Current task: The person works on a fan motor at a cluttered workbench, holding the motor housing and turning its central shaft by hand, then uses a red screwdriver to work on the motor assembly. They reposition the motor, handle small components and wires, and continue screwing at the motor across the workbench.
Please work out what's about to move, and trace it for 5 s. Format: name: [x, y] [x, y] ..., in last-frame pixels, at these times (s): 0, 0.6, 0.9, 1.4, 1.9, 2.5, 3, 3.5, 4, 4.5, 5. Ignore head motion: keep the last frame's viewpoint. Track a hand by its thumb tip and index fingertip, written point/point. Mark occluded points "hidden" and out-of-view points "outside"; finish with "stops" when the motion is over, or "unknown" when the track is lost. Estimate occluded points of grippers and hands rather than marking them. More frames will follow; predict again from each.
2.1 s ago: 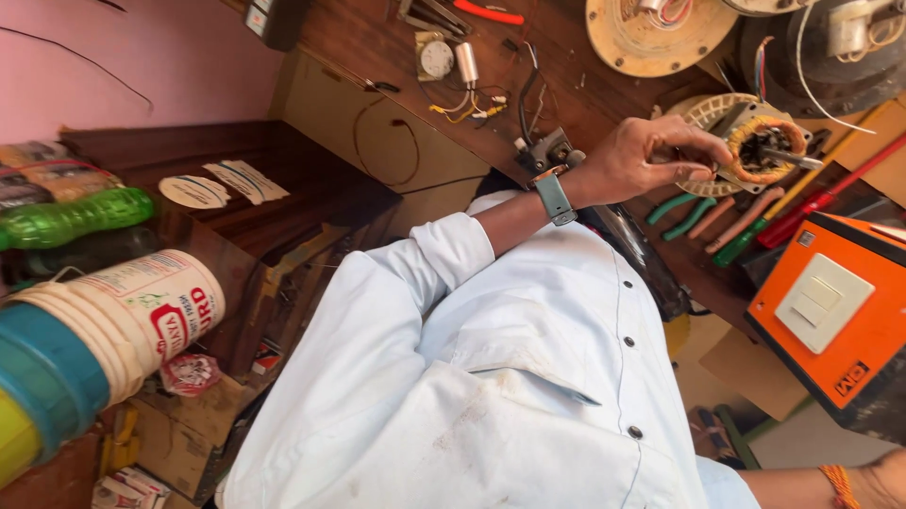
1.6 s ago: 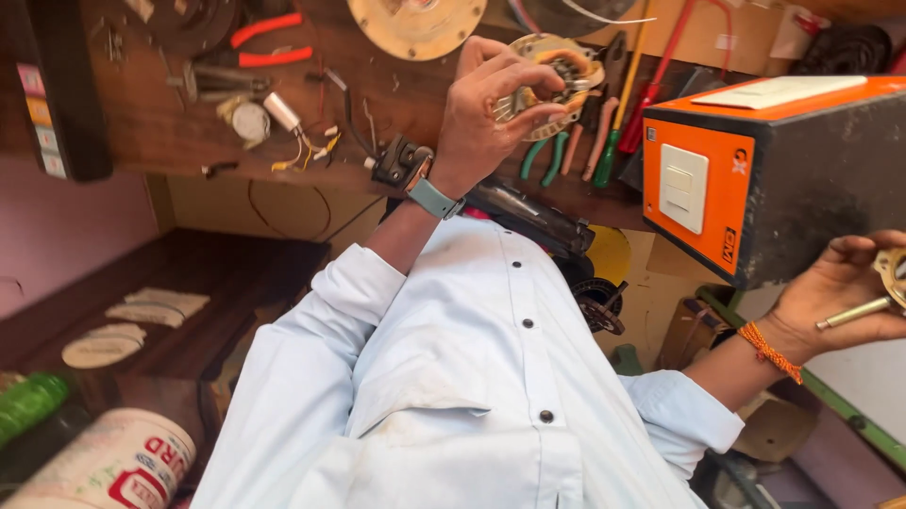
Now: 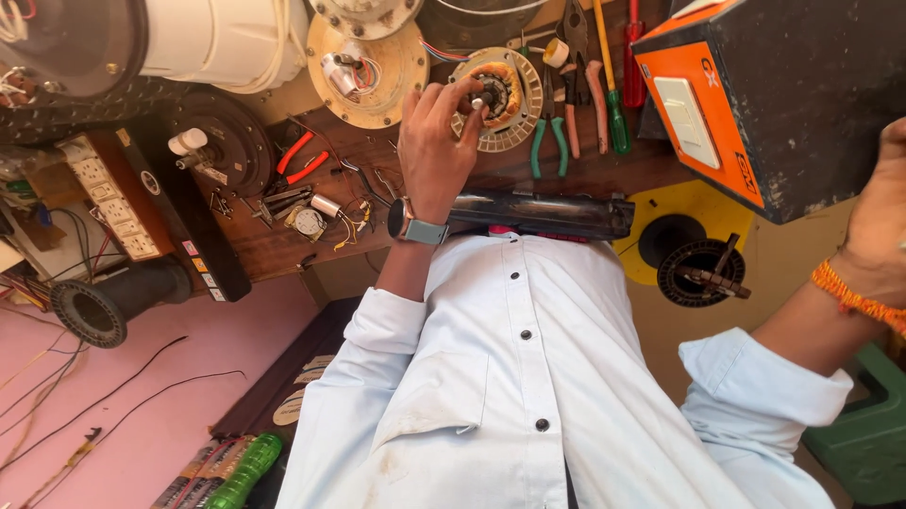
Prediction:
fan motor body with stator and shaft: [491, 92] [491, 92] [491, 92] [491, 92] [491, 92] [491, 92] [534, 85] [527, 87] [560, 102] [550, 117] [553, 120]
brass motor end cover with side pin: hidden [484, 112] [508, 101] [519, 95] [534, 99] [540, 90] [545, 85] [545, 90] [577, 102] [557, 114] [562, 117]
pliers with pink handles: [580, 78] [580, 78] [580, 78] [580, 78] [580, 78] [580, 78] [580, 78] [580, 78] [580, 78] [580, 78] [644, 68]
left hand: [481, 109]/[474, 86] [376, 162]/[374, 153] [385, 160]/[385, 151] [404, 152]/[404, 143] [454, 147]/[453, 137] [475, 123]/[474, 113] [560, 130]/[511, 45] [562, 134]/[513, 55] [569, 152]/[521, 69] [518, 142]/[504, 94] [498, 108]/[495, 85]
right hand: outside [442, 160]/[497, 49] [464, 150]/[520, 38] [479, 141]/[535, 36] [500, 135]/[554, 44] [504, 124]/[550, 43] [510, 114]/[559, 38] [514, 121]/[562, 45] [596, 132]/[660, 69] [616, 142]/[663, 88] [627, 130]/[665, 73]

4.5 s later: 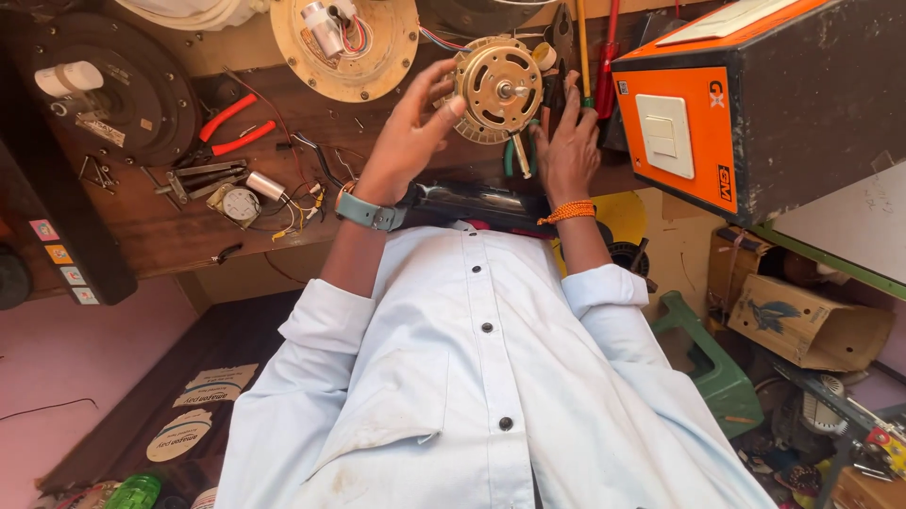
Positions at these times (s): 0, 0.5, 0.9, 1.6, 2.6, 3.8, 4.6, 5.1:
fan motor body with stator and shaft: [494, 91] [493, 106] [499, 100] [506, 98] [494, 115] [489, 111] [498, 110] [505, 117]
brass motor end cover with side pin: [503, 88] [504, 93] [512, 88] [521, 88] [503, 104] [495, 105] [506, 103] [511, 114]
pliers with pink handles: [565, 68] [559, 89] [613, 140] [555, 121] [598, 228] [518, 168] [590, 193] [586, 144]
left hand: [465, 111]/[450, 61] [446, 72]/[439, 51] [493, 84]/[437, 48] [500, 86]/[461, 77] [499, 119]/[515, 68] [481, 97]/[470, 67] [491, 93]/[462, 55] [460, 98]/[448, 69]
right hand: [536, 131]/[578, 86] [545, 122]/[581, 72] [603, 181]/[663, 97] [600, 160]/[587, 87] [601, 235]/[603, 190] [552, 200]/[553, 134] [591, 223]/[616, 159] [578, 165]/[603, 120]

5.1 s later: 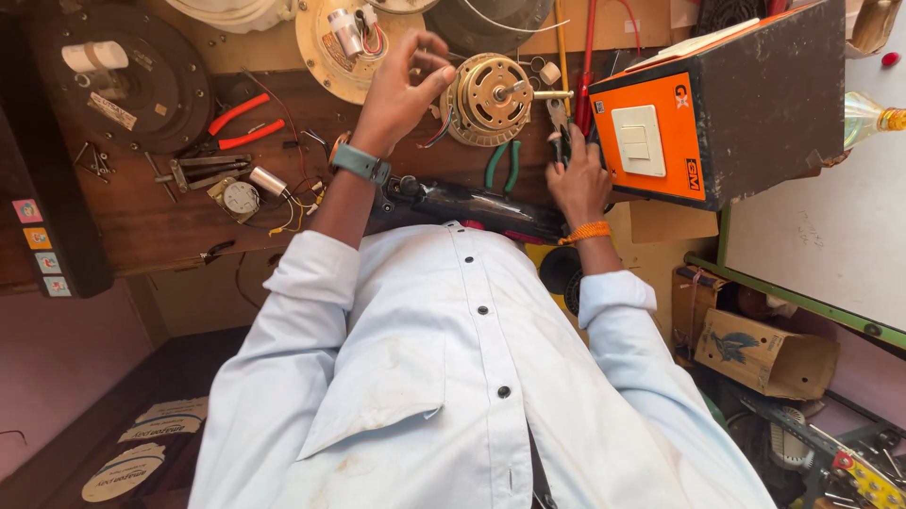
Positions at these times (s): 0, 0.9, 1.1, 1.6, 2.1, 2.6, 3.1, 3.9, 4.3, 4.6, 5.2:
fan motor body with stator and shaft: [493, 96] [468, 98] [468, 97] [466, 96] [464, 94] [465, 91] [460, 92] [461, 91] [476, 94] [487, 93] [489, 96]
pliers with pink handles: [562, 134] [533, 144] stops
left hand: [453, 75]/[443, 51] [506, 120]/[506, 59] [504, 116]/[503, 61] [504, 113]/[498, 57] [504, 115]/[498, 56] [506, 112]/[500, 55] [507, 113]/[500, 54] [504, 110]/[502, 54] [468, 69]/[442, 36] [476, 68]/[455, 46] [494, 88]/[459, 71]
right hand: [553, 165]/[574, 124] [515, 84]/[521, 74] [510, 88]/[541, 82] [511, 84]/[538, 89] [505, 85]/[543, 89] [513, 92]/[554, 91] [497, 95]/[533, 86] [502, 82]/[532, 86] [556, 48]/[581, 82] [548, 130]/[548, 130] [525, 94]/[501, 104]

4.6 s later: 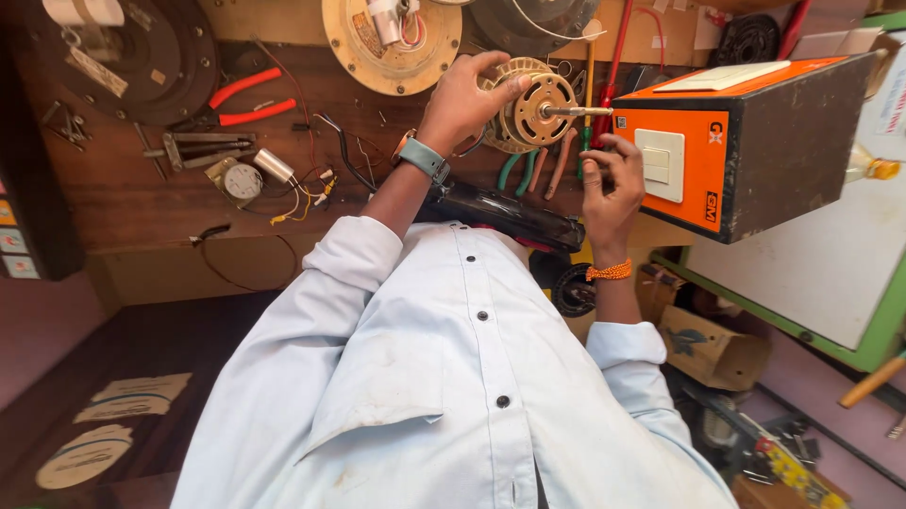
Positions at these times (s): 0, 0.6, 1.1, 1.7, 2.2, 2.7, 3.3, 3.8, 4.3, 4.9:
fan motor body with stator and shaft: [532, 109] [530, 111] [577, 112] [698, 173] [656, 178] [750, 173] [758, 233] [719, 216] [722, 205] [589, 110]
brass motor end cover with side pin: [544, 110] [536, 112] [582, 146] [665, 232] [682, 196] [696, 166] [715, 222] [672, 206] [680, 196] [550, 123]
cream plastic spool: [514, 103] [514, 103] [514, 103] [514, 103] [514, 103] [514, 103] [529, 106] [496, 124] stops
left hand: [527, 84]/[503, 54] [541, 106]/[498, 77] [584, 170]/[568, 81] [661, 215]/[703, 202] [644, 210]/[699, 207] [496, 121]/[454, 63] [501, 112]/[491, 102] [433, 104]/[425, 102] [474, 125]/[474, 123] [469, 120]/[474, 119]
right hand: [590, 156]/[586, 154] [572, 117]/[538, 117] [645, 116]/[588, 105] [802, 173]/[629, 116] [689, 157]/[616, 151] [760, 217]/[688, 132] [749, 258]/[707, 181] [716, 251]/[675, 173] [724, 242]/[687, 167] [619, 117]/[597, 86]

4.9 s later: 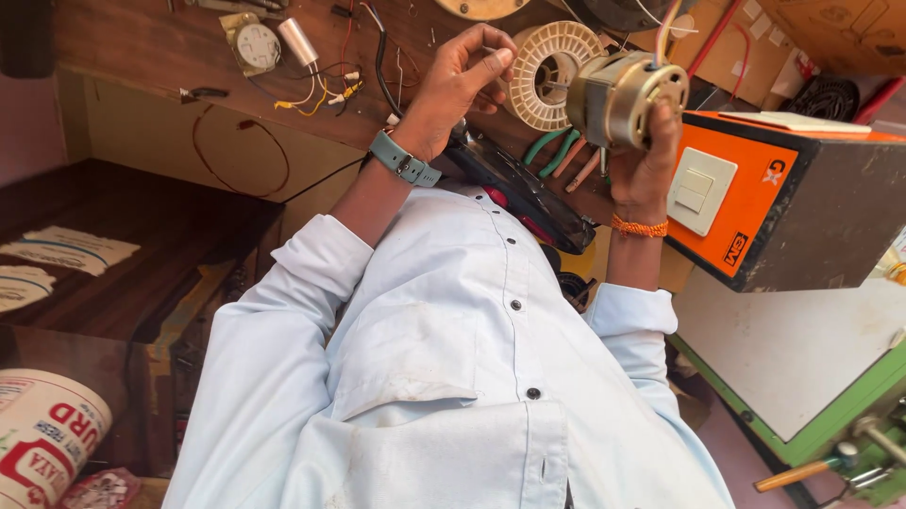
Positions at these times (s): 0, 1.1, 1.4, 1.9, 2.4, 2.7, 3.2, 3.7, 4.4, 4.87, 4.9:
fan motor body with stator and shaft: [634, 99] [604, 83] [607, 81] [584, 86] [589, 79] [606, 72] [606, 94] [672, 159] [723, 257] [673, 215] [671, 210]
brass motor end cover with side pin: [589, 99] [563, 91] [565, 91] [548, 96] [552, 92] [566, 88] [568, 106] [622, 165] [692, 241] [637, 187] [635, 182]
cream plastic spool: [555, 76] [555, 76] [555, 76] [555, 76] [555, 76] [555, 76] [555, 76] [555, 76] [553, 88] [537, 64] [537, 64]
left hand: [507, 55]/[513, 58] [565, 75]/[557, 49] [565, 67]/[560, 47] [542, 74]/[540, 49] [547, 68]/[541, 44] [567, 58]/[557, 40] [567, 85]/[562, 62] [669, 112]/[680, 82] [527, 49]/[536, 27] [494, 48]/[499, 30] [497, 59]/[504, 44]
right hand: [663, 114]/[651, 78] [607, 67]/[600, 66] [611, 67]/[603, 66] [571, 73]/[584, 58] [575, 65]/[588, 50] [593, 59]/[598, 51] [594, 86]/[612, 45] [673, 155]/[648, 116] [681, 259]/[671, 228] [690, 219]/[664, 171] [695, 214]/[666, 164]

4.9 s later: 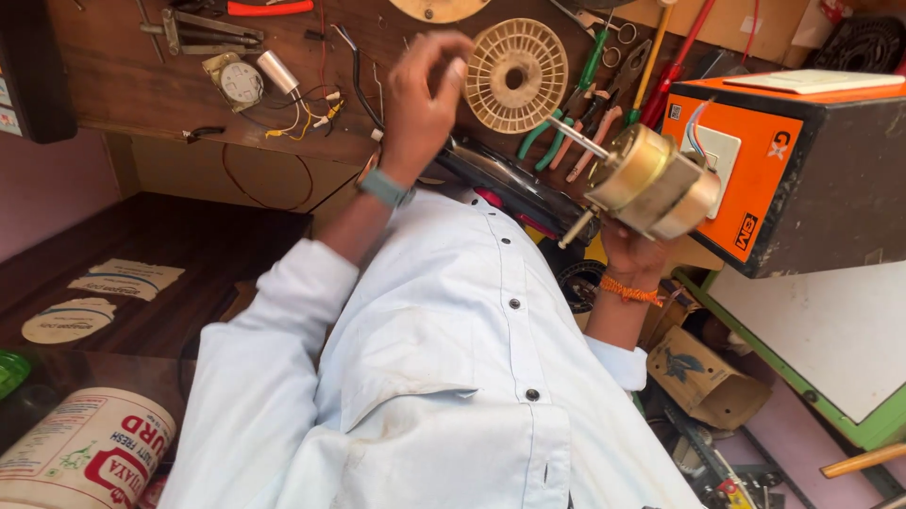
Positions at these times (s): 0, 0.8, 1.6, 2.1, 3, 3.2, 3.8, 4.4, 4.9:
fan motor body with stator and shaft: [672, 195] [572, 79] [557, 73] [530, 81] [529, 76] [532, 74] [532, 80] [534, 79] [527, 78]
brass motor end cover with side pin: [631, 170] [528, 87] [523, 78] [497, 79] [494, 73] [497, 66] [500, 70] [503, 70] [493, 71]
pliers with pink handles: [597, 119] [597, 119] [597, 119] [597, 119] [605, 120] [619, 113] [587, 73] [585, 78] [576, 150]
left hand: [465, 68]/[470, 52] [458, 49]/[511, 55] [488, 51]/[492, 33] [463, 57]/[472, 41] [504, 74]/[479, 25] [510, 67]/[467, 8] [518, 76]/[470, 6] [521, 73]/[489, 21] [511, 69]/outside
right hand: [693, 201]/[661, 149] [558, 75]/[580, 39] [531, 66]/[563, 20] [597, 127]/[625, 111] [584, 148]/[617, 107] [601, 149]/[638, 95] [611, 144]/[599, 68] [611, 142]/[602, 60] [564, 181]/[596, 132]

